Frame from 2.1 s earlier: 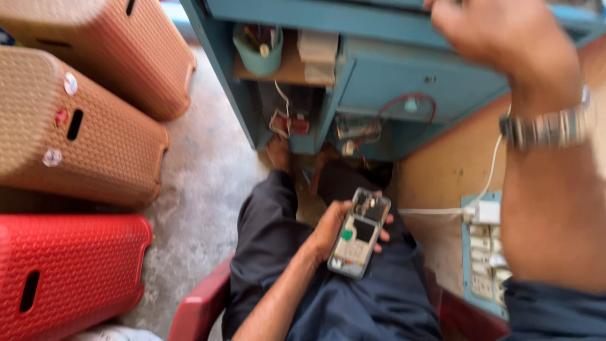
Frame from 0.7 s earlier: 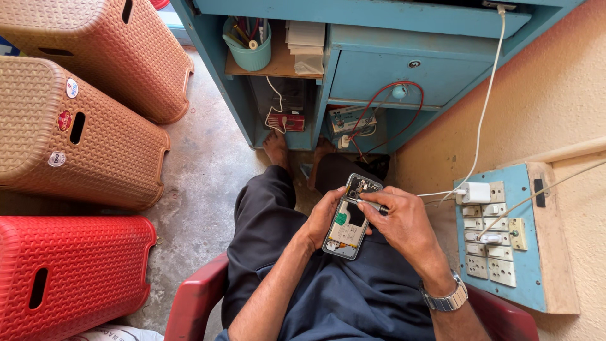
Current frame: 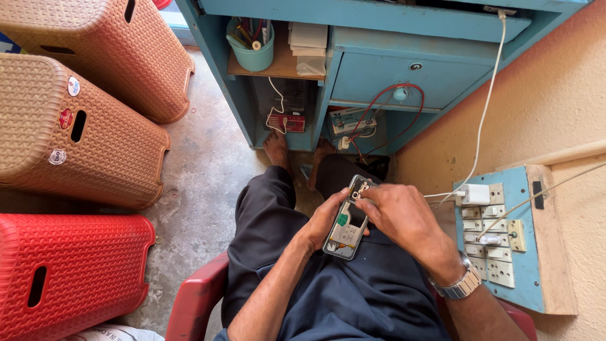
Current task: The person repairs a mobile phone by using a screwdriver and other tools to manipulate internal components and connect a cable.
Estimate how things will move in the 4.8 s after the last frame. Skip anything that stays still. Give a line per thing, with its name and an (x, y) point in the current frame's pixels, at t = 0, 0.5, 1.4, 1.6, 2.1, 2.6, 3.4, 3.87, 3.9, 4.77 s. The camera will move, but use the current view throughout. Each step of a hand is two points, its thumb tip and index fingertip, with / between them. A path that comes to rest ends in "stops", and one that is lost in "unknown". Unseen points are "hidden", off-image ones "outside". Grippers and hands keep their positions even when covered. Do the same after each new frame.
small light-blue precision screwdriver: (368, 202) (366, 200) (371, 200) (370, 200) (371, 200) (373, 199) (375, 199) (375, 199) (375, 199) outside
left hand: (344, 188)/(370, 201) (345, 188)/(370, 203) (346, 187)/(371, 201) (347, 186)/(372, 201) (346, 187)/(372, 202) (346, 187)/(373, 202) (346, 187)/(373, 202) (346, 187)/(375, 202) (345, 187)/(374, 203) (348, 183)/(381, 195)
right hand: (360, 203)/(364, 198) (360, 205)/(360, 183) (362, 203)/(362, 185) (361, 203)/(364, 185) (361, 200)/(364, 184) (363, 202)/(364, 184) (367, 205)/(368, 189) (367, 204)/(368, 189) (367, 204)/(368, 189) outside

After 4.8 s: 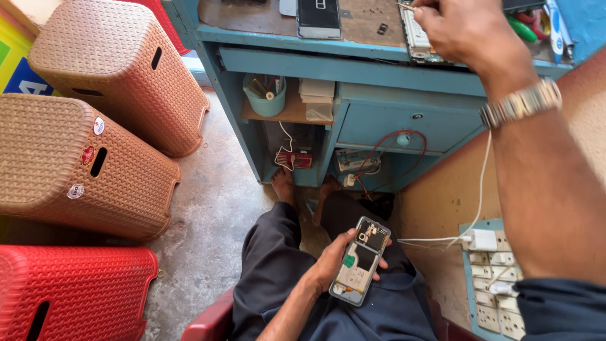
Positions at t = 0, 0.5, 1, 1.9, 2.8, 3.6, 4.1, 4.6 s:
opened smartphone with exposed internals: (360, 261) (360, 261) (359, 259) (357, 250) (352, 238) (374, 237) (449, 258) (459, 261)
small light-blue precision screwdriver: (415, 9) outside (401, 91) (411, 222) (391, 306) (417, 318) outside outside
left hand: (353, 229)/(387, 242) (354, 228)/(388, 241) (350, 225)/(381, 235) (339, 232)/(376, 242) (336, 223)/(365, 224) (371, 228)/(389, 226) (446, 239)/(465, 242) (452, 240)/(478, 246)
right hand: (420, 10)/(422, 12) (389, 8)/(394, 2) (418, 69)/(425, 52) (396, 226)/(397, 213) (382, 307)/(383, 297) (410, 315)/(414, 309) (459, 338)/(464, 329) outside/(491, 340)

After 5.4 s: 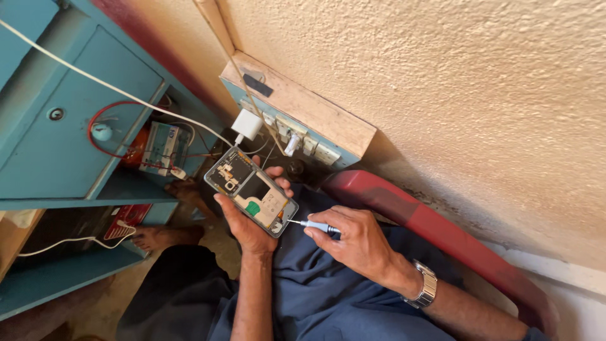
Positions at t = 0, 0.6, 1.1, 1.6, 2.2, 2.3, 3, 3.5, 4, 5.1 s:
small light-blue precision screwdriver: (317, 226) (307, 229) (303, 233) (299, 234) (297, 235) (296, 234) stops
right hand: (309, 231)/(312, 220) (300, 235)/(302, 223) (295, 240)/(297, 227) (292, 243)/(292, 228) (289, 244)/(285, 230) (287, 243)/(285, 230) (286, 239)/(290, 230) (289, 243)/(286, 229) stops

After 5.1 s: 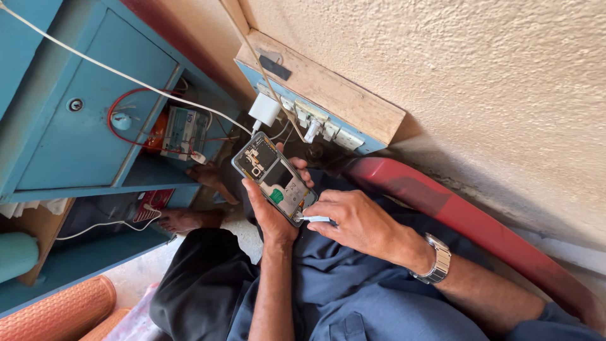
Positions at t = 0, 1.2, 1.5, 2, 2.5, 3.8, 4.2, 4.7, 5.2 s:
opened smartphone with exposed internals: (275, 179) (274, 183) (273, 183) (274, 183) (267, 188) (224, 252) (219, 245) (221, 244) (224, 243)
small light-blue precision screwdriver: (317, 219) (305, 223) (310, 227) (311, 223) (308, 227) (247, 278) (245, 265) (246, 268) (246, 270)
left hand: (241, 181)/(279, 145) (242, 187)/(278, 148) (240, 186)/(278, 149) (241, 186)/(278, 149) (236, 191)/(271, 154) (188, 264)/(212, 221) (185, 252)/(224, 218) (188, 253)/(222, 219) (190, 251)/(220, 216)
right hand: (310, 230)/(308, 215) (304, 233)/(308, 223) (304, 238)/(304, 223) (302, 236)/(306, 221) (298, 236)/(299, 223) (239, 280)/(244, 269) (230, 279)/(231, 264) (238, 286)/(236, 268) (245, 284)/(236, 273)

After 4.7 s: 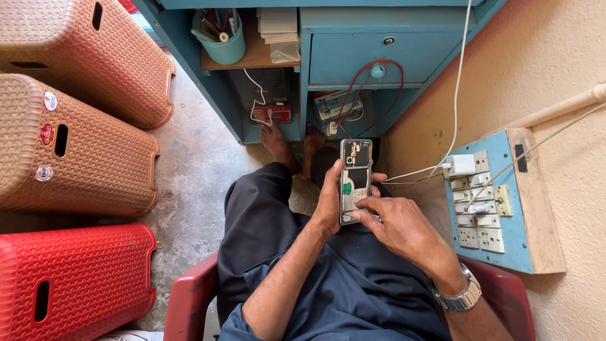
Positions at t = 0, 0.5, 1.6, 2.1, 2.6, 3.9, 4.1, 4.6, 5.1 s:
small light-blue precision screwdriver: (371, 217) (369, 218) outside outside outside (361, 229) stops
left hand: (334, 161)/(375, 171) (336, 160)/(377, 168) (340, 157)/(378, 162) (340, 155)/(377, 159) (336, 148)/(375, 150) (345, 161)/(381, 169) (344, 160)/(381, 171) (343, 161)/(380, 168) (342, 161)/(378, 165)
right hand: (356, 219)/(358, 207) (358, 223)/(357, 211) outside outside (385, 11)/outside (351, 231)/(354, 226) (352, 237)/(350, 223) (352, 237)/(352, 215) (355, 234)/(359, 215)

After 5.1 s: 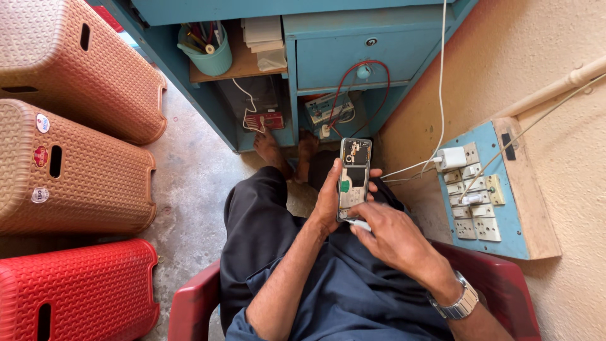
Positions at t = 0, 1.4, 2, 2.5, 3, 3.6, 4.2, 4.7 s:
small light-blue precision screwdriver: (361, 224) (371, 209) outside outside outside (372, 224) (354, 211) (358, 220)
right hand: (351, 229)/(354, 210) (363, 212)/(365, 199) outside unknown

